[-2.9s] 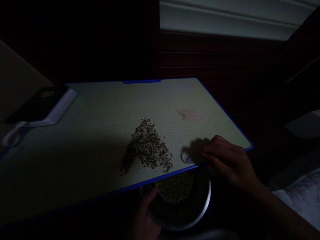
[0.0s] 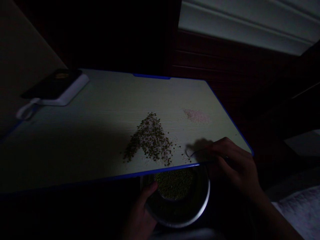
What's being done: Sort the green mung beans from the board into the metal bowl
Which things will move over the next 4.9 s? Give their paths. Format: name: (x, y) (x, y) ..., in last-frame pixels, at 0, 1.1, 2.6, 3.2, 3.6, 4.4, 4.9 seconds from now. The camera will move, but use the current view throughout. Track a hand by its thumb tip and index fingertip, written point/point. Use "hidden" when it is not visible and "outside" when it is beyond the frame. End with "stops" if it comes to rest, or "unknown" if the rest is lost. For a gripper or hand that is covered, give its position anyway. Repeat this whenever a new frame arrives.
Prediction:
small metal spoon: (196, 151) (198, 158) (193, 147) (188, 147) (187, 146) (188, 146) (182, 154)
right hand: (214, 157)/(207, 154) (216, 158)/(207, 156) (210, 157)/(201, 148) (205, 155)/(198, 151) (203, 150)/(196, 146) (205, 148)/(197, 145) (199, 155)/(191, 152)

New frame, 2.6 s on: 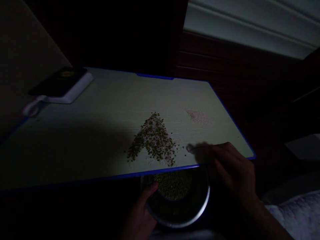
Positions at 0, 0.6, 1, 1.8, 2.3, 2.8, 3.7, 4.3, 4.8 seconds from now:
small metal spoon: (197, 147) (192, 148) (190, 146) (192, 146) (186, 154) (187, 162) (193, 127) (184, 144) (192, 155)
left hand: (156, 187)/(156, 177) (156, 181)/(156, 169) (154, 183)/(154, 171) (154, 185)/(153, 172) (155, 182)/(155, 173) (154, 182)/(152, 171) (154, 182)/(153, 174) (156, 178)/(156, 168) (153, 182)/(155, 172)
right hand: (213, 158)/(205, 148) (209, 156)/(202, 152) (207, 150)/(200, 147) (209, 148)/(201, 146) (203, 155)/(196, 153) (205, 162)/(197, 160) (207, 135)/(200, 130) (202, 148)/(193, 144) (209, 157)/(202, 154)

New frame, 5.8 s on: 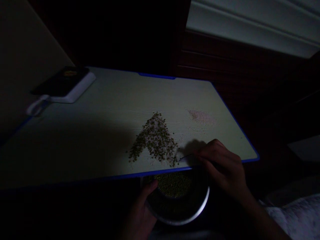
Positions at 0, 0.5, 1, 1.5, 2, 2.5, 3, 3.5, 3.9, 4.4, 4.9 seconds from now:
small metal spoon: (184, 157) (189, 163) (186, 153) (188, 155) (189, 162) (184, 163) (195, 142) (186, 154) (190, 152) (188, 156) (187, 151)
metal bowl with mung beans: (175, 190) (174, 189) (174, 189) (175, 189) (175, 189) (175, 189) (171, 188) (170, 189) (170, 186) stops
left hand: (156, 181)/(158, 170) (155, 181)/(158, 170) (154, 182)/(153, 169) (156, 183)/(156, 172) (155, 182)/(156, 172) (158, 180)/(159, 169) (151, 186)/(149, 171) (151, 185)/(147, 172) (152, 186)/(147, 169) (150, 182)/(150, 172) (145, 182)/(143, 171)
right hand: (201, 161)/(194, 158) (208, 163)/(199, 161) (205, 157)/(197, 155) (206, 159)/(198, 157) (207, 162)/(197, 161) (201, 168)/(193, 163) (211, 151)/(204, 144) (205, 157)/(196, 154) (208, 159)/(201, 155) (206, 162)/(198, 158) (203, 157)/(197, 152)

